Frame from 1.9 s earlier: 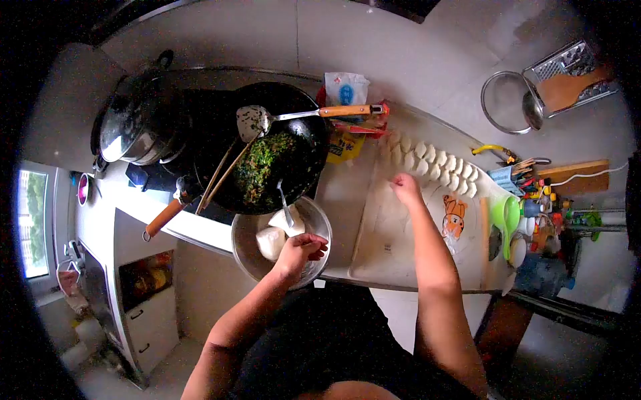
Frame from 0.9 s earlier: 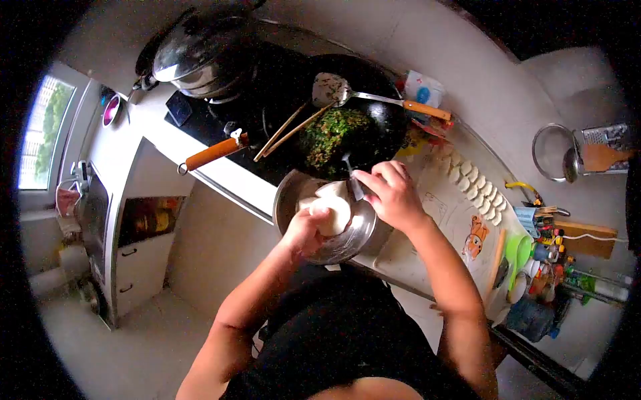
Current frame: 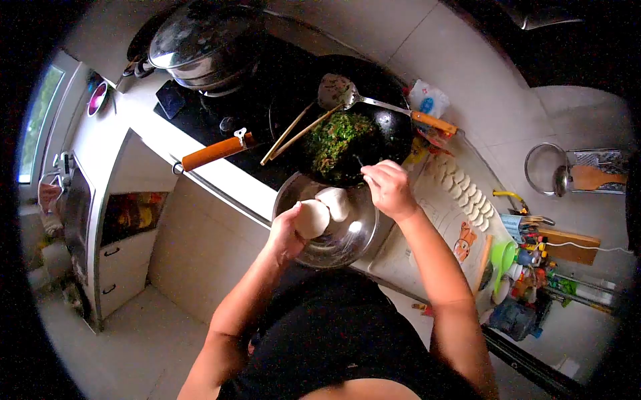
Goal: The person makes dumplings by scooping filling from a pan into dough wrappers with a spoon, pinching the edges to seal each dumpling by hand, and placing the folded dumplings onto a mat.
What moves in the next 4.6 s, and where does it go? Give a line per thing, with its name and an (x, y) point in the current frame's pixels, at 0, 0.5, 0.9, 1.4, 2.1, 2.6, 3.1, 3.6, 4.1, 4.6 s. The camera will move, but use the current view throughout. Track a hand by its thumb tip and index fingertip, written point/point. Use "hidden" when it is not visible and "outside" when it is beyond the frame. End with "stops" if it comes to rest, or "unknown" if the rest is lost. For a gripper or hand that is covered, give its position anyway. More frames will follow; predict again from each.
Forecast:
metal spoon: (363, 166) (362, 170) (375, 152) (366, 156) (379, 172) (397, 168) (397, 178) (388, 195) (410, 177) (387, 184)
round white dumpling wrapper: (311, 219) (310, 216) (311, 219) (308, 217) (301, 217) (312, 179) (356, 153) (351, 157) (343, 159) (347, 160)
left hand: (298, 202)/(314, 203) (300, 202)/(315, 200) (302, 205)/(316, 202) (296, 204)/(312, 202) (286, 202)/(305, 196) (295, 162)/(316, 155) (332, 138)/(357, 133) (329, 140)/(357, 135) (317, 145)/(341, 134) (320, 146)/(347, 135)
right hand: (367, 175)/(363, 169) (371, 184)/(367, 178) (384, 159)/(381, 154) (386, 159)/(382, 156) (403, 169)/(393, 170) (419, 168)/(409, 167) (398, 201)/(399, 187) (391, 225)/(387, 214) (454, 191)/(443, 185) (434, 197)/(425, 192)

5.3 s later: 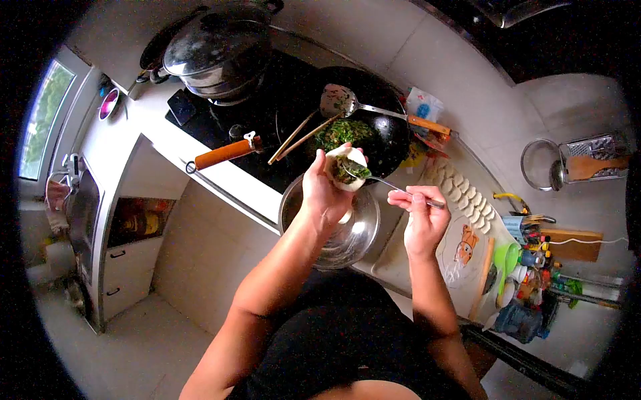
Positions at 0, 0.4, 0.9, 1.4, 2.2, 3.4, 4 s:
metal spoon: (389, 185) (395, 175) (392, 169) (394, 176) (400, 174) (389, 196) (395, 178)
round white dumpling wrapper: (347, 169) (347, 176) (345, 193) (345, 200) (341, 200) (343, 184) (347, 204)
left hand: (321, 150)/(350, 143) (321, 153)/(351, 149) (325, 166)/(357, 167) (327, 170)/(360, 175) (322, 173)/(355, 176) (312, 163)/(348, 157) (329, 172)/(364, 182)
right hand: (421, 190)/(412, 188) (431, 177)/(421, 177) (428, 152)/(419, 155) (431, 144)/(424, 151) (434, 156)/(425, 160) (418, 198)/(413, 197) (428, 158)/(425, 162)

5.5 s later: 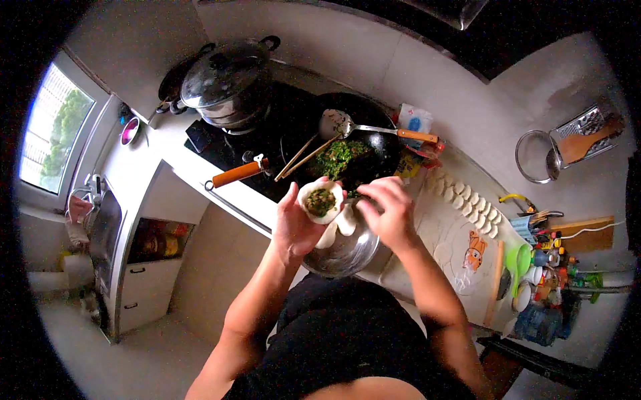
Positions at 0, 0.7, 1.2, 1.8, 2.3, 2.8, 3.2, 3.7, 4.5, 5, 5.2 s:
metal spoon: (359, 195) (332, 186) stops
round white dumpling wrapper: (320, 201) (347, 235) (351, 247) (370, 235) (375, 232) (373, 238) (374, 240) (380, 231) (383, 224) (378, 231) (381, 231)
left hand: (296, 181)/(327, 176) (364, 245)/(368, 216) (365, 256)/(374, 227) (369, 244)/(378, 217) (378, 241)/(374, 213) (381, 248)/(379, 223) (391, 252)/(386, 221) (390, 244)/(386, 215) (389, 237)/(385, 208) (389, 243)/(387, 217) (396, 243)/(393, 216)
right hand: (364, 202)/(366, 189) (357, 230)/(364, 227) (360, 242)/(362, 238) (382, 245)/(399, 216) (392, 236)/(406, 229) (391, 235)/(403, 229) (392, 236)/(401, 232) (400, 226)/(406, 219) (401, 228)/(415, 220) (398, 224)/(402, 220) (395, 229)/(396, 214)

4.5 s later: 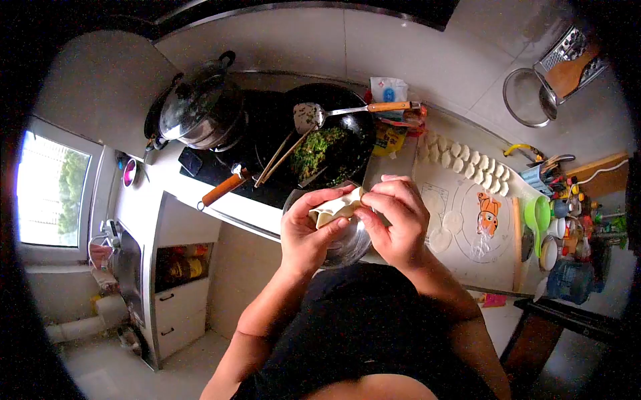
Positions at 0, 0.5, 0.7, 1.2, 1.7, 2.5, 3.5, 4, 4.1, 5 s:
round white dumpling wrapper: (338, 208) (336, 215) (343, 214) (372, 191) (372, 186) (386, 206) (380, 224) (383, 227) (383, 226) (377, 263)
left hand: (348, 220)/(337, 191) (350, 226)/(345, 199) (358, 225)/(351, 196) (362, 199)/(356, 190) (371, 198)/(362, 177) (382, 208)/(376, 191) (369, 203)/(387, 213) (370, 211)/(386, 220) (368, 212)/(385, 220) (376, 234)/(390, 253)
right hand: (360, 208)/(370, 196) (356, 204)/(358, 199) (359, 209)/(359, 193) (385, 200)/(381, 180) (378, 202)/(383, 180) (396, 207)/(386, 192) (384, 207)/(381, 210) (387, 211)/(389, 208) (393, 206)/(391, 209) (381, 245)/(366, 259)

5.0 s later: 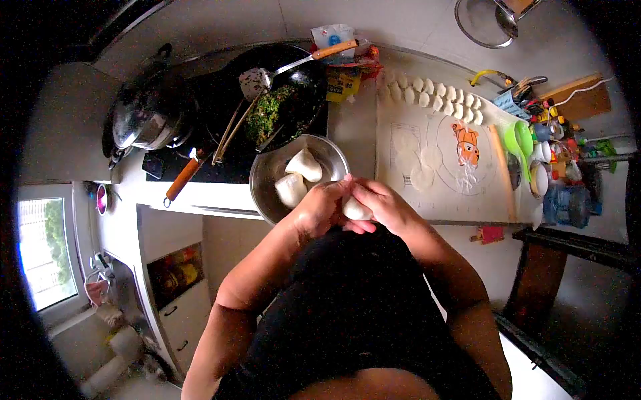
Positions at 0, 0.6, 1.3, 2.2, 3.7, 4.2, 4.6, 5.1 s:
metal spoon: (269, 139) (269, 139) (269, 139) (269, 139) (269, 139) (252, 147) (284, 82) (287, 82)
round white dumpling wrapper: (356, 208) (467, 192) (483, 181) (483, 155) hidden hidden hidden hidden
round white dumpling wrapper: (405, 142) (405, 142) (405, 142) (405, 142) (379, 155) (289, 197) (275, 193) (279, 191)
left hand: (347, 176)/(368, 195) (472, 167)/(465, 178) (468, 184)/(479, 176) (450, 196)/(451, 192) (363, 146)/(379, 139) (272, 193)/(280, 186) (260, 183)/(270, 177) (262, 179)/(272, 175)
right hand: (354, 186)/(342, 206) (472, 166)/(456, 151) (484, 180)/(477, 171) (486, 155)/(486, 154) (388, 148)/(390, 142) (255, 142)/(257, 142) (279, 78)/(279, 76) (288, 81)/(283, 78)

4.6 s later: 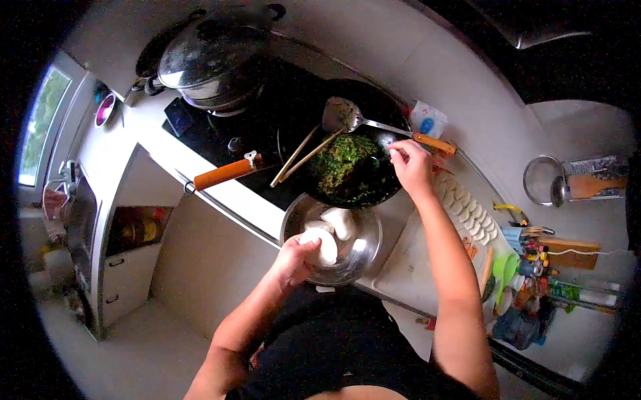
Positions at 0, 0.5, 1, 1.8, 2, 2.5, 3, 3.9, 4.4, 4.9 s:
metal spoon: (387, 150) (391, 154) (375, 181) (382, 182) (389, 184) (389, 190) (393, 183) (408, 192) (410, 185) (401, 189)
round white dumpling wrapper: (319, 247) (322, 245) (319, 239) (315, 239) (311, 239) (305, 234) (352, 168) (346, 197) (337, 195) (337, 191)
left hand: (319, 238)/(327, 234) (321, 233)/(329, 232) (315, 228)/(326, 223) (306, 228)/(319, 224) (302, 228)/(317, 224) (292, 224)/(309, 216) (339, 159)/(357, 153) (328, 181)/(358, 178) (316, 183)/(345, 178) (314, 180)/(341, 173)
right hand: (392, 150)/(393, 148) (399, 160)/(397, 154) (387, 192)/(383, 187) (395, 178)/(389, 177) (410, 181)/(402, 180) (413, 187)/(404, 188) (413, 205)/(413, 193) (450, 185)/(438, 186) (442, 192)/(433, 187) (448, 189)/(436, 190)

